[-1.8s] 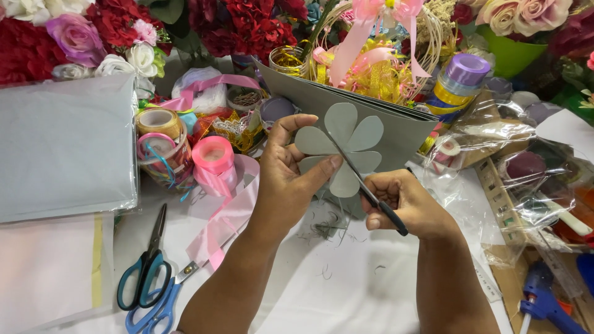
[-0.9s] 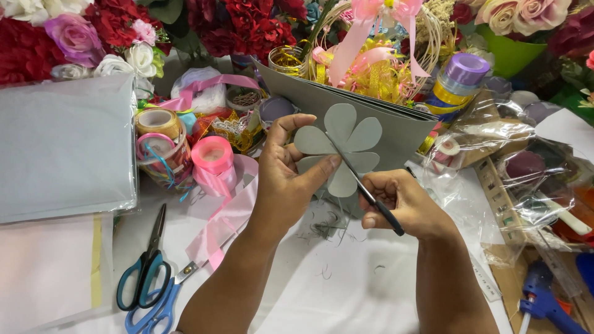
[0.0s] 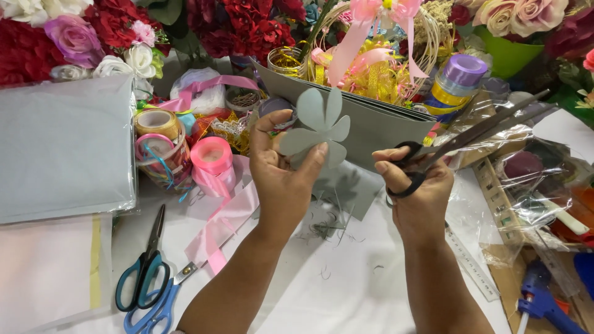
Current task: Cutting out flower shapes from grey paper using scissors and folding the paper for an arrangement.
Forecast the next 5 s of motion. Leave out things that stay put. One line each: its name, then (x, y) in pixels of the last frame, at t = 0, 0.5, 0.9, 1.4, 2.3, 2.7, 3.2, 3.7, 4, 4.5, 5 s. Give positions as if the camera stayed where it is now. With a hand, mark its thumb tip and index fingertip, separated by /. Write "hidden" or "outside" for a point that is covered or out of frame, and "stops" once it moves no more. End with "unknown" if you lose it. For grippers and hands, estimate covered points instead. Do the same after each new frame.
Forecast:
grey six-petal paper flower: (323, 133) (367, 157) (373, 157) (377, 157) (355, 158) (363, 171) (363, 152) (368, 150) (368, 150) (362, 153) (357, 161)
black-handled scissors: (441, 151) (429, 154) (416, 155) (416, 153) (450, 143) (467, 146) (466, 172) (469, 147) (466, 142) (453, 147) (453, 172)
left hand: (324, 146)/(290, 115) (360, 171)/(343, 137) (364, 173)/(360, 142) (363, 171)/(362, 138) (354, 169)/(348, 159) (351, 160)/(342, 140) (366, 169)/(351, 149) (358, 163)/(345, 140) (359, 163)/(347, 140) (354, 162)/(343, 143) (355, 165)/(342, 147)
right hand: (375, 161)/(391, 158) (368, 166)/(381, 165) (369, 168)/(380, 168) (378, 163)/(389, 163) (386, 158)/(397, 154) (391, 167)/(403, 163) (388, 161)/(401, 167) (392, 162)/(402, 163) (392, 160)/(398, 161) (383, 162)/(396, 160) (379, 172)/(399, 172)

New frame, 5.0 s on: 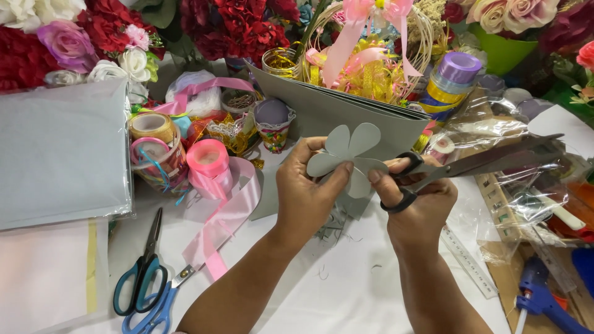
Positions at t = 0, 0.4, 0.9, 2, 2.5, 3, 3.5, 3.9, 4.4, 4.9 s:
grey six-petal paper flower: (348, 161) (347, 163) (366, 166) (407, 197) stops
black-handled scissors: (447, 170) (447, 149) (461, 145) (440, 163) (446, 161) (441, 167) (456, 150) (433, 153) (438, 159) (446, 150)
narrow grey paper strip: (266, 197) (266, 197) hidden (319, 179) (310, 183) (273, 154) (294, 190) stops
wide grey paper sheet: (355, 195) (355, 195) (355, 195) (355, 195) (355, 195) (355, 195) (342, 180) (342, 158) (302, 127) hidden
left hand: (349, 164)/(335, 146) (345, 165)/(332, 142) (355, 168)/(340, 133) (308, 202)/(303, 161) (290, 189)/(295, 149) (243, 151)/(252, 136) (318, 196)/(329, 192) (320, 185)/(335, 184) (288, 128)/(282, 126) (270, 123)/(260, 132)
right hand: (373, 171)/(394, 170) (378, 162)/(394, 158) (392, 155)/(411, 153) (427, 180)/(433, 173) (432, 181)/(438, 177) (435, 189)/(441, 187) (454, 180)/(452, 168) (447, 185)/(447, 182) (435, 185)/(437, 181) (428, 176)/(432, 168)

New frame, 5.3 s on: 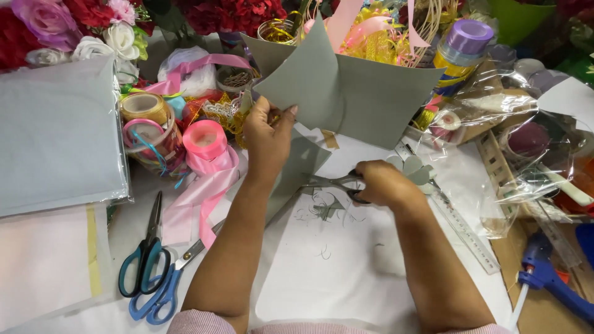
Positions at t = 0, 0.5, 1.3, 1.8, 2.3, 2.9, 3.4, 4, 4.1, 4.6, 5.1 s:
grey six-petal paper flower: (415, 171) (415, 171) (391, 184) (397, 184) (382, 145) (438, 132) (440, 173) (440, 173) (440, 173) hidden hidden
wide grey paper sheet: (304, 79) (319, 86) (311, 83) (311, 80) (309, 80) (305, 82) (302, 89) (344, 151) (344, 158) (343, 164) (347, 184)
clear plastic bag: (464, 181) (464, 181) (464, 181) (477, 165) (494, 149) (486, 154) (479, 156) (486, 165) stops
left hand: (290, 110)/(283, 116) (307, 115)/(300, 117) (304, 113)/(297, 117) (305, 113)/(297, 118) (304, 113)/(297, 118) (300, 113)/(295, 116) (284, 107)/(278, 100) (336, 147)/(343, 130) (344, 155)/(357, 147) (318, 133)/(344, 153) (341, 169)/(344, 166)
right hand: (358, 200)/(358, 179) (353, 171)/(357, 160) (398, 173)/(396, 165) (400, 175)/(403, 169) (394, 140)/(396, 134) (455, 121)/(452, 118) (435, 139)/(448, 132) (377, 129)/(418, 84) (376, 132)/(418, 86) (385, 144)/(390, 127) (380, 150)/(382, 128)

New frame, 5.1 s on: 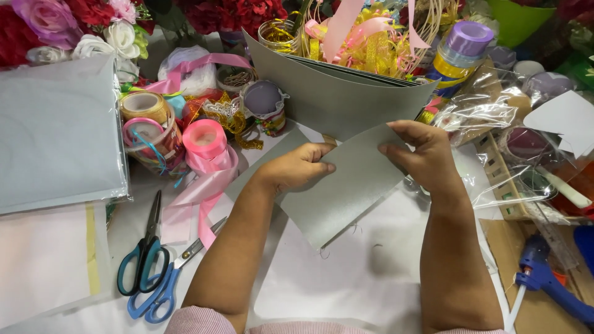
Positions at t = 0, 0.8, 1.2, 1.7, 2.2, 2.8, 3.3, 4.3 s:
wide grey paper sheet: (347, 184) (349, 174) (362, 145) (374, 143) (366, 170) stops
left hand: (341, 169)/(344, 166) (330, 148)/(350, 119) (330, 135)/(366, 118) (333, 136)/(350, 99) (356, 155)/(347, 102) (363, 139)/(355, 135) (362, 135)/(351, 143) (360, 135)/(348, 145)
right hand: (380, 151)/(383, 128) (407, 132)/(412, 112) (449, 116)/(407, 123) (405, 127)/(409, 128) (374, 154)/(380, 148) (371, 153)/(379, 141) (368, 157)/(372, 152) (376, 159)/(377, 157)

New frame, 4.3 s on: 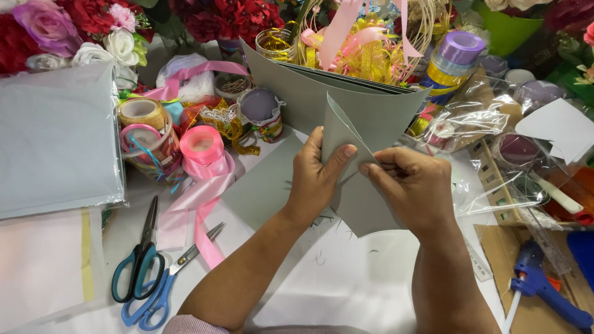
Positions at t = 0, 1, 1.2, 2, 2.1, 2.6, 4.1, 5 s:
wide grey paper sheet: (357, 174) (355, 169) (354, 169) (354, 169) (354, 169) (353, 169) (345, 169) (347, 169)
left hand: (353, 142)/(342, 152) (345, 137)/(343, 127) (344, 137)/(345, 128) (345, 136)/(346, 130) (345, 136)/(347, 130) (344, 136)/(348, 132) (329, 130)/(327, 141) (333, 137)/(329, 145)

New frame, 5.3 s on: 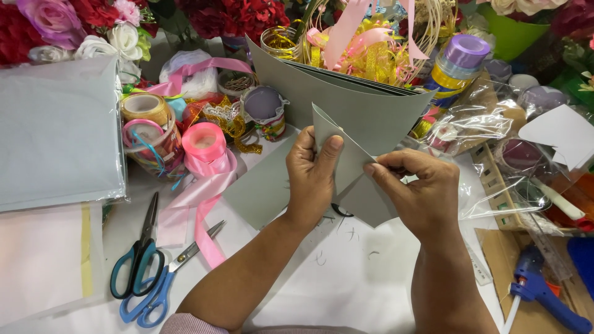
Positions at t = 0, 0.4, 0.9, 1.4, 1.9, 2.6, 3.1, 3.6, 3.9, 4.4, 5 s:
wide grey paper sheet: (353, 170) (353, 171) (351, 170) (351, 171) (351, 173) (347, 172) (346, 176) (347, 176) (345, 179) (341, 181) (357, 183)
left hand: (339, 136)/(335, 146) (333, 131)/(336, 137) (326, 125)/(336, 124) (329, 130)/(337, 125) (330, 129)/(339, 128) (320, 133)/(326, 141) (320, 137)/(326, 146) (321, 137)/(327, 147) (321, 131)/(330, 137) (309, 122)/(324, 131) (343, 138)/(342, 149)
right hand: (370, 165)/(374, 163) (371, 165)/(375, 167) (377, 167)/(379, 171) (379, 169)/(381, 173) (380, 168)/(382, 173) (368, 169)/(369, 166) (362, 164)/(364, 163) (360, 164)/(361, 164) (362, 163)/(360, 166) (360, 168)/(358, 175) (377, 163)/(376, 168)

